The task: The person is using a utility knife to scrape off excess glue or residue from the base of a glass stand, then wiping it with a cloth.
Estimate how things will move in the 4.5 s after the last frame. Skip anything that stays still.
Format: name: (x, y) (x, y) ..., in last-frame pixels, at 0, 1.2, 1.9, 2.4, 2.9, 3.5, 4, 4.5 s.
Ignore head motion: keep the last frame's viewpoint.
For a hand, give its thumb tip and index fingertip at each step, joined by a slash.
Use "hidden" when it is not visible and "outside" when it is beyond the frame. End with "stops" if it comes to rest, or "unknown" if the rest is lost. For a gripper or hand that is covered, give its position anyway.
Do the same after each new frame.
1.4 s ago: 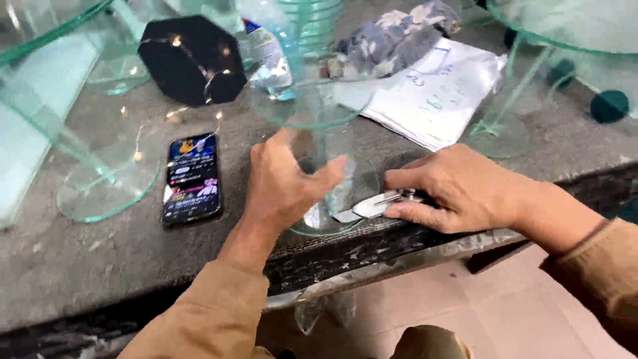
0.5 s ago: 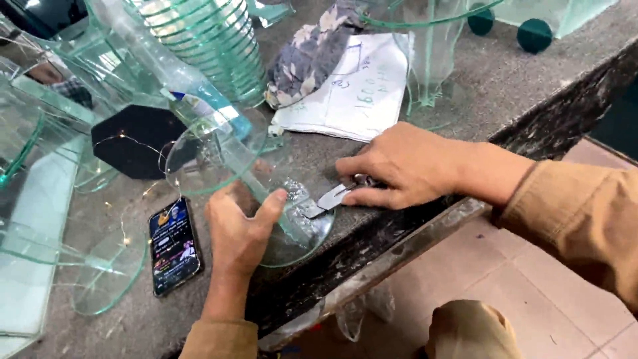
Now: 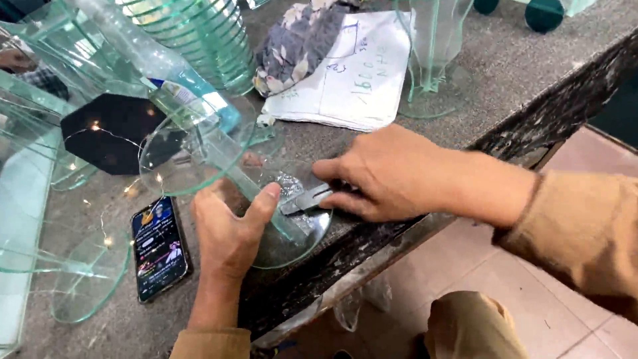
silver utility knife: (325, 193) (356, 191) (333, 200) (341, 197) (332, 201) (349, 190) (328, 203) (332, 200)
small round glass stand: (242, 182) (253, 180) stops
left hand: (277, 176)/(269, 190) (277, 188)/(256, 164) (275, 185)/(253, 165) (278, 183)/(256, 164) (269, 186)/(251, 162) (278, 185)/(258, 167) (274, 188)/(251, 161) (272, 188)/(250, 162)
right hand: (319, 203)/(337, 196) (352, 207)/(370, 196) (332, 209)/(355, 199) (338, 209)/(364, 199) (325, 211)/(351, 199) (340, 203)/(366, 191) (319, 213)/(345, 204) (325, 210)/(353, 199)

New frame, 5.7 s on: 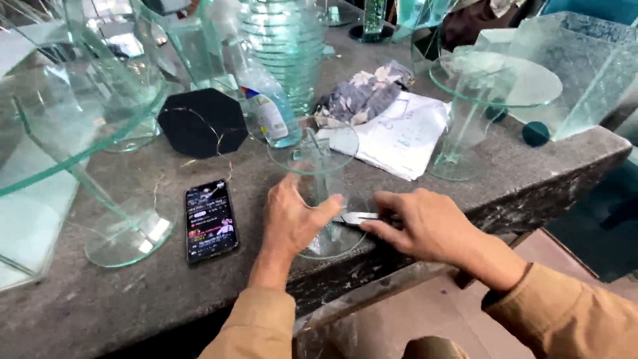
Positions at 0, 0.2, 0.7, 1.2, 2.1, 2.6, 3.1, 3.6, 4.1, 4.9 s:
silver utility knife: (371, 218) (398, 210) (377, 217) (368, 219) (408, 256) (454, 248) (437, 259) (421, 270) (384, 247) (368, 236)
left hand: (346, 197)/(320, 171) (339, 196)/(322, 170) (345, 199)/(322, 172) (348, 199)/(313, 165) (329, 174)/(303, 183) (268, 156)/(271, 150) (315, 169)/(297, 156) (296, 134)/(293, 140) (340, 186)/(327, 168) (341, 200)/(317, 181)
right hand: (364, 224)/(387, 224) (391, 221)/(411, 216) (369, 223)/(395, 225) (360, 226)/(387, 225) (414, 269)/(407, 252) (450, 259)/(453, 240) unknown

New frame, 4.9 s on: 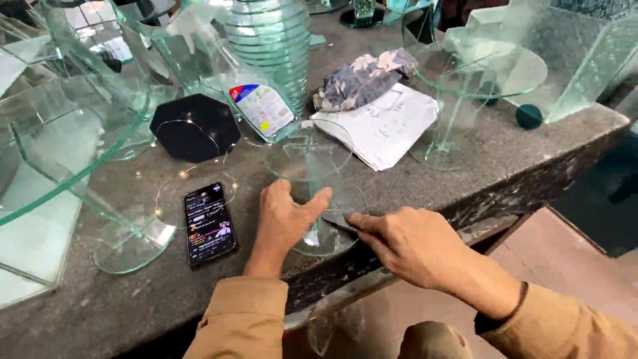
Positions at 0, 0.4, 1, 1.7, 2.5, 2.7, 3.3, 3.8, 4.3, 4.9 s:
silver utility knife: (359, 231) (378, 230) (368, 229) (360, 228) (380, 257) (366, 241) (361, 250) (358, 238) (360, 231) (360, 237)
left hand: (332, 197)/(308, 179) (337, 189)/(315, 174) (336, 192)/(318, 178) (329, 192)/(319, 175) (332, 188)/(315, 175) (334, 186)/(314, 173) (341, 187)/(314, 169) (331, 187)/(304, 165) (335, 190)/(311, 170) (330, 192)/(311, 175)
right hand: (364, 236)/(350, 222) (385, 241)/(377, 226) (375, 241)/(367, 227) (363, 236)/(351, 218) (377, 252)/(365, 259) (367, 241)/(364, 251) (353, 250)/(356, 273) (352, 236)/(351, 257) (356, 234)/(360, 252) (353, 242)/(360, 262)

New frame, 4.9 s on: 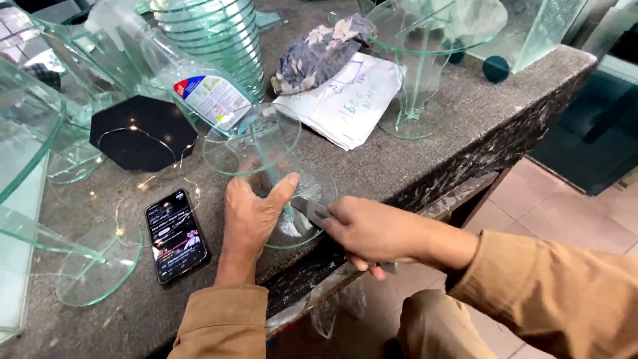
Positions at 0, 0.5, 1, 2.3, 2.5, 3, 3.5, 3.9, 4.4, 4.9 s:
silver utility knife: (333, 224) (337, 229) (380, 201) (336, 195) (330, 191) (330, 205) (333, 205) (365, 191) (334, 200) (379, 186)
left hand: (297, 181)/(275, 165) (301, 175)/(273, 156) (278, 200)/(241, 158) (278, 176)/(269, 163) (275, 177)/(266, 170) (282, 184)/(255, 177) (287, 180)/(252, 171) (284, 177)/(262, 183) (289, 182)/(262, 181) (289, 183)/(263, 185)
right hand: (327, 231)/(337, 251) (329, 230)/(336, 253) (385, 214)/(412, 237) (327, 202)/(346, 195) (324, 199)/(349, 189) (319, 216)/(341, 210) (317, 213)/(341, 205) (346, 202)/(370, 199) (321, 207)/(348, 206) (361, 194)/(387, 199)

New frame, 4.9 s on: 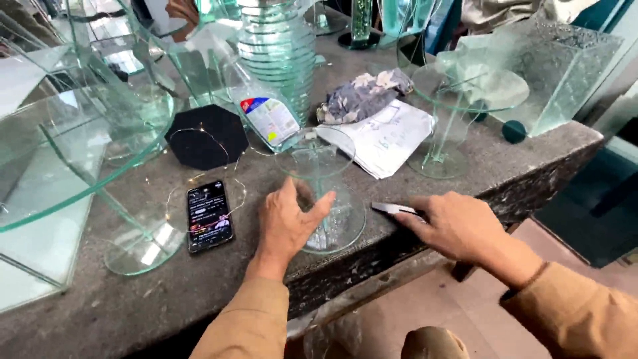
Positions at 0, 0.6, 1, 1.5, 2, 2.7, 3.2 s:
silver utility knife: (409, 211) (371, 216) (367, 218) (385, 214) (372, 214) (363, 216) (362, 220)
right hand: (393, 215)/(413, 225) (359, 218)/(378, 224) (355, 224)/(377, 230) (375, 218)/(399, 224) (360, 219)/(385, 226) (352, 219)/(375, 224) (350, 229)/(371, 228)

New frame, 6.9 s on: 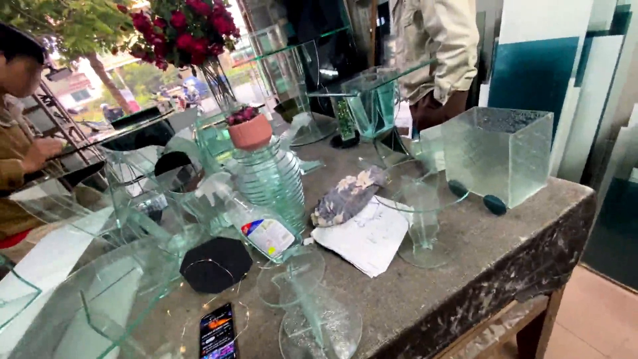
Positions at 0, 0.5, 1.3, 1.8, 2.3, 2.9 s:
silver utility knife: hidden hidden outside (369, 348) (366, 355) (364, 328)

